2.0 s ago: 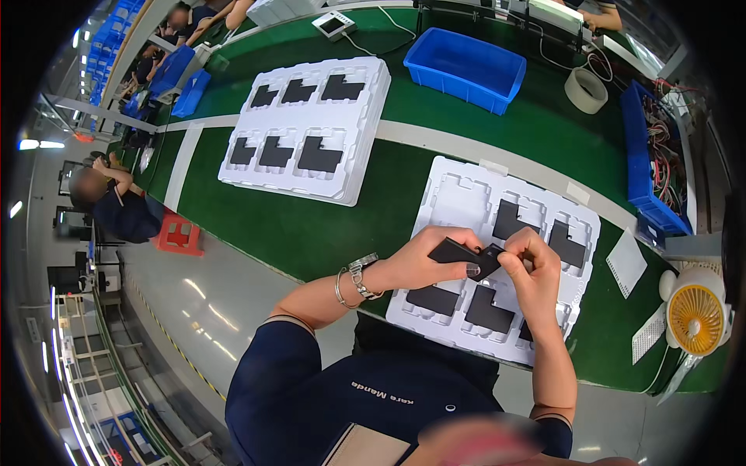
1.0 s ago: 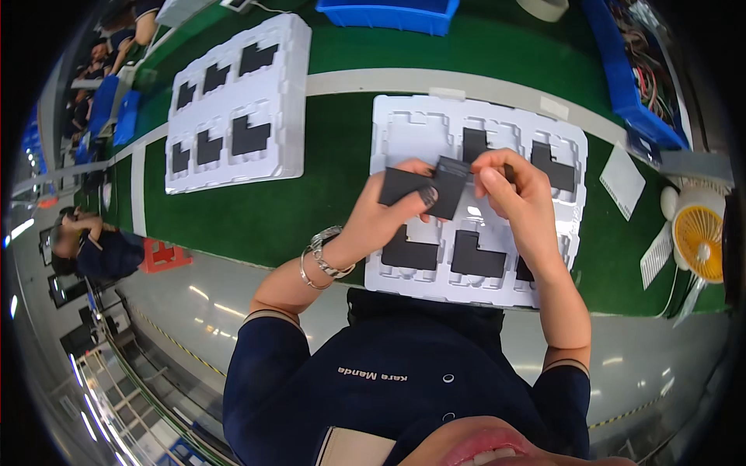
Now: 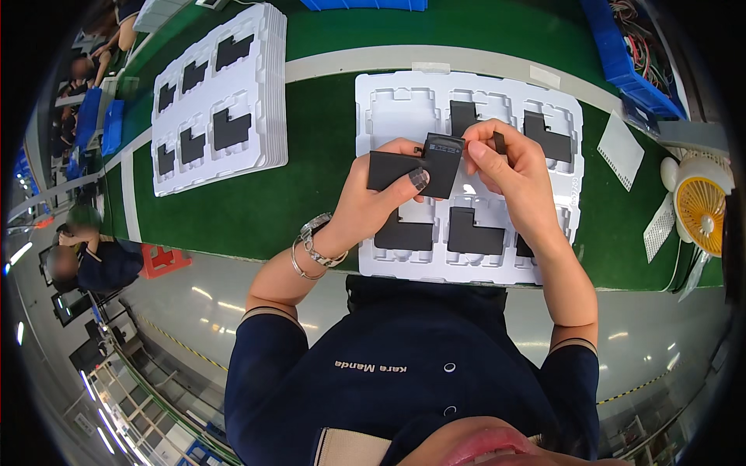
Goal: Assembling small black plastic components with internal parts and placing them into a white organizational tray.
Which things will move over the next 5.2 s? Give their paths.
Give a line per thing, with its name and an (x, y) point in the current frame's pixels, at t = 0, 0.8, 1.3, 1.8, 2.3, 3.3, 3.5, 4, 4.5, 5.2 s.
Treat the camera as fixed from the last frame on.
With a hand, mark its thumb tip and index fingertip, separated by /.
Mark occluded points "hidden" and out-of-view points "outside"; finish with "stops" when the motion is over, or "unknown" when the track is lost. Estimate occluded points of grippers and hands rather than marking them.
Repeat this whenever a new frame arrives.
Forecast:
black L-shaped component: (418, 170) (428, 176) (424, 205) (427, 213) (432, 183) (422, 170) (425, 168) (419, 179) (418, 178) (428, 172)
thin dark tweezers: (499, 143) (505, 145) (493, 158) (485, 155) (489, 144) (477, 156) (476, 156) (473, 187) (474, 185) hidden
left hand: (425, 176)/(427, 163) (431, 186)/(440, 162) (419, 174)/(467, 210) (418, 186)/(443, 210) (427, 167)/(431, 166) (418, 164)/(414, 159) (419, 161)/(418, 157) (416, 153)/(406, 167) (408, 147)/(404, 162) (408, 142)/(408, 151)
right hand: (470, 144)/(461, 143) (469, 151)/(473, 155) (464, 167)/(465, 175) (454, 161)/(450, 168) (465, 147)/(455, 151) (450, 169)/(454, 168) (451, 169)/(454, 165) (448, 194)/(452, 184) (445, 195)/(449, 183) (452, 184)/(455, 176)

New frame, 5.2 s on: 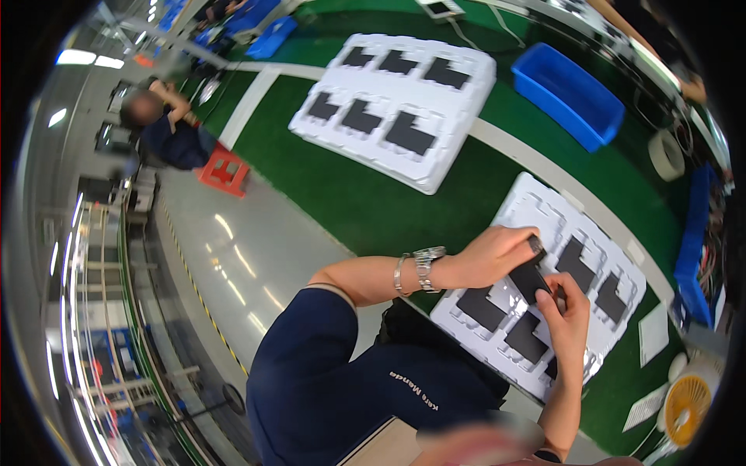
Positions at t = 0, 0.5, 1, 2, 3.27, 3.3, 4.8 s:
black L-shaped component: (530, 275) (537, 270) (543, 268) (525, 218) (538, 234) stops
left hand: (535, 247)/(527, 251) (538, 239)/(528, 249) (541, 258)/(536, 256) (519, 216)/(520, 215) (522, 229)/(530, 203) (522, 229)/(530, 203) (526, 229)/(534, 209)
right hand: (539, 294)/(544, 289) (547, 286)/(551, 284) (557, 280)/(558, 277) (585, 268)/(572, 272) (576, 272)/(566, 271) (576, 272)/(566, 271) (568, 278)/(559, 277)

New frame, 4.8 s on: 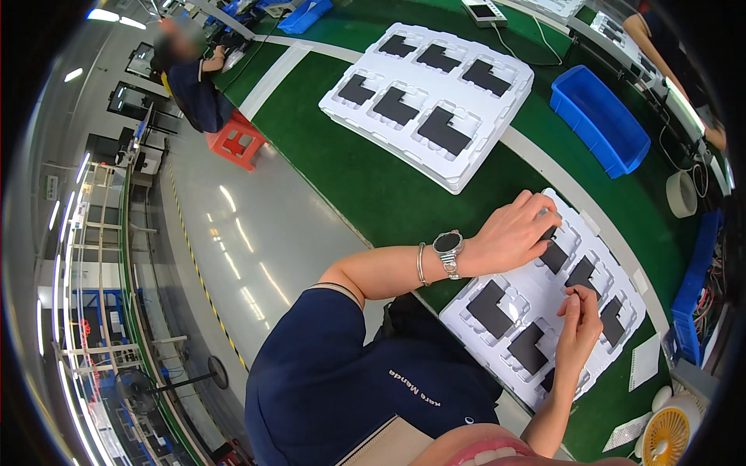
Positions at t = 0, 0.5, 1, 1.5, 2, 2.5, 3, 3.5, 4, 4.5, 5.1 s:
thin dark tweezers: hidden hidden hidden (570, 310) (560, 320) (560, 321) (559, 322) (568, 328) (591, 329) (588, 320) hidden
left hand: (541, 242)/(553, 224) (547, 275)/(552, 268) (544, 283)/(550, 278) (543, 269)/(548, 269) (540, 290)/(544, 286) (539, 290)/(542, 284) (535, 293)/(541, 288) (552, 294)/(555, 293) (563, 282)/(583, 262) (567, 273)/(588, 254) (581, 269)/(582, 261)
right hand: (575, 295)/(566, 293) (571, 295)/(563, 293) (568, 295)/(561, 292) (564, 292)/(558, 290) (547, 301)/(546, 298) (548, 299)/(545, 298) (545, 303)/(545, 302) (567, 306)/(567, 310) (588, 306)/(588, 312) (585, 300)/(585, 308) (611, 289)/(601, 292)

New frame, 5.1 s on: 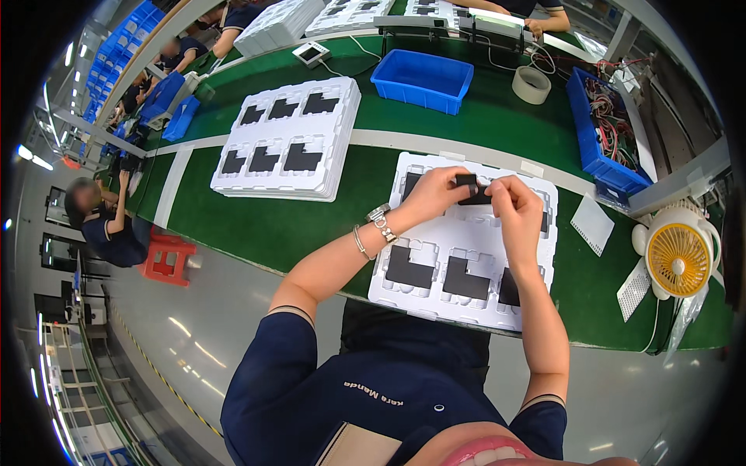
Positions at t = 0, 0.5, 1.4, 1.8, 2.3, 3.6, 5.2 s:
black L-shaped component: (472, 190) (450, 185) (446, 216) (455, 232) (454, 240) (450, 239) hidden
left hand: (472, 195)/(470, 189) (454, 183)/(454, 181) (437, 202)/(448, 200) (448, 218)/(458, 218) (446, 227)/(455, 226) (447, 228)/(446, 229) unknown
right hand: (495, 183)/(490, 193) (472, 176)/(465, 192) (494, 206)/(496, 213) (494, 205)/(494, 215) (487, 209)/(488, 218) (465, 227)/(468, 230) (464, 234)/(466, 235)

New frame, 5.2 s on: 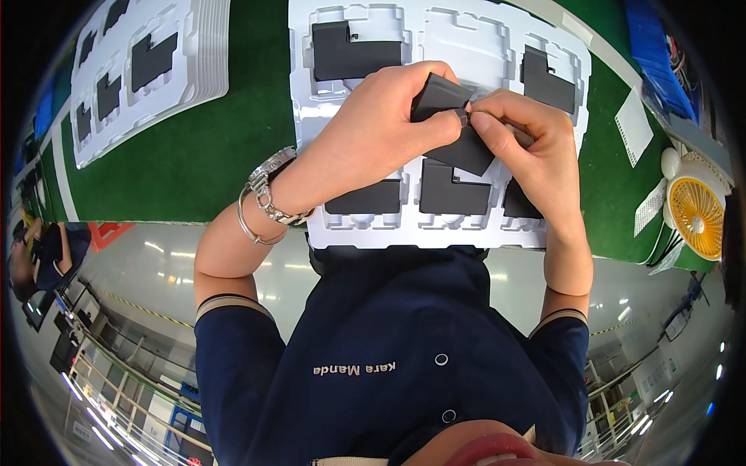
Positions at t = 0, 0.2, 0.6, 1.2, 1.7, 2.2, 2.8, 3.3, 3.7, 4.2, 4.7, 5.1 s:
black L-shaped component: hidden (451, 128) (449, 125) (456, 53) (465, 64) (428, 34) stops
black L-shaped component: (545, 82) (545, 82) (545, 82) (545, 82) (545, 82) (545, 82) (545, 82) (545, 82) (541, 79) (547, 89) (560, 96) (561, 84)
thin dark tweezers: (513, 132) (513, 131) (508, 127) (533, 124) (553, 122) (559, 140) (568, 139) (583, 149) hidden hidden hidden hidden
right hand: (475, 121)/(475, 119) (475, 119)/(476, 118) (471, 116)/(477, 115) (570, 72)/(552, 71) (526, 102)/(518, 102) (528, 122)/(523, 117) (543, 119)/(525, 125) (569, 121)/(574, 130) (604, 104)/(601, 113) (615, 72)/(604, 77) (611, 78)/(599, 90) (611, 84)/(601, 100)

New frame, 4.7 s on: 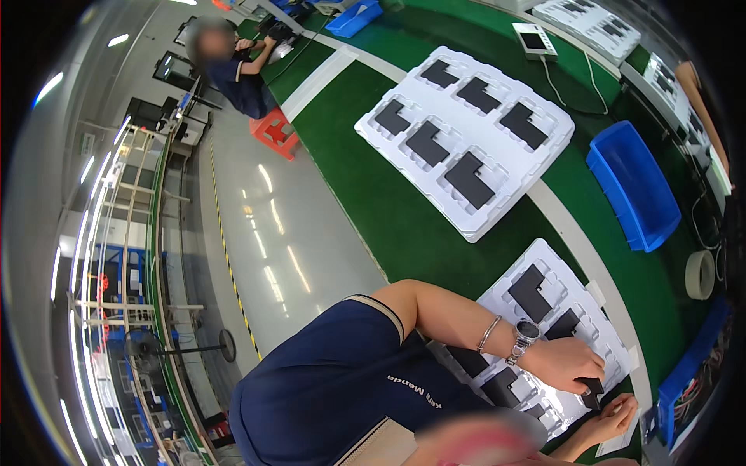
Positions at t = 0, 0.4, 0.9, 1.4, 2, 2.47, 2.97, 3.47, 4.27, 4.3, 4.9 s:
black L-shaped component: (592, 393) (598, 387) (591, 382) (589, 382) (587, 384) (602, 367) (583, 345) (580, 353) (584, 354) (583, 354) (589, 340)
left hand: (582, 391)/(589, 384) (593, 385)/(591, 382) (591, 380)/(592, 378) (593, 380)/(589, 377) (588, 383)/(590, 380) (603, 367)/(606, 363) (587, 341)/(587, 338) (582, 350)/(584, 347) (585, 346)/(590, 346) (586, 349)/(591, 349) (593, 334)/(595, 337)
right hand: (634, 399)/(621, 402) (629, 403)/(615, 409) (617, 402)/(608, 405) (620, 398)/(608, 404) (615, 396)/(604, 401) (596, 394)/(586, 398) (586, 382)/(573, 386) (592, 379)/(578, 382) (589, 385)/(578, 386) (589, 386)/(577, 387) (599, 377)/(585, 380)

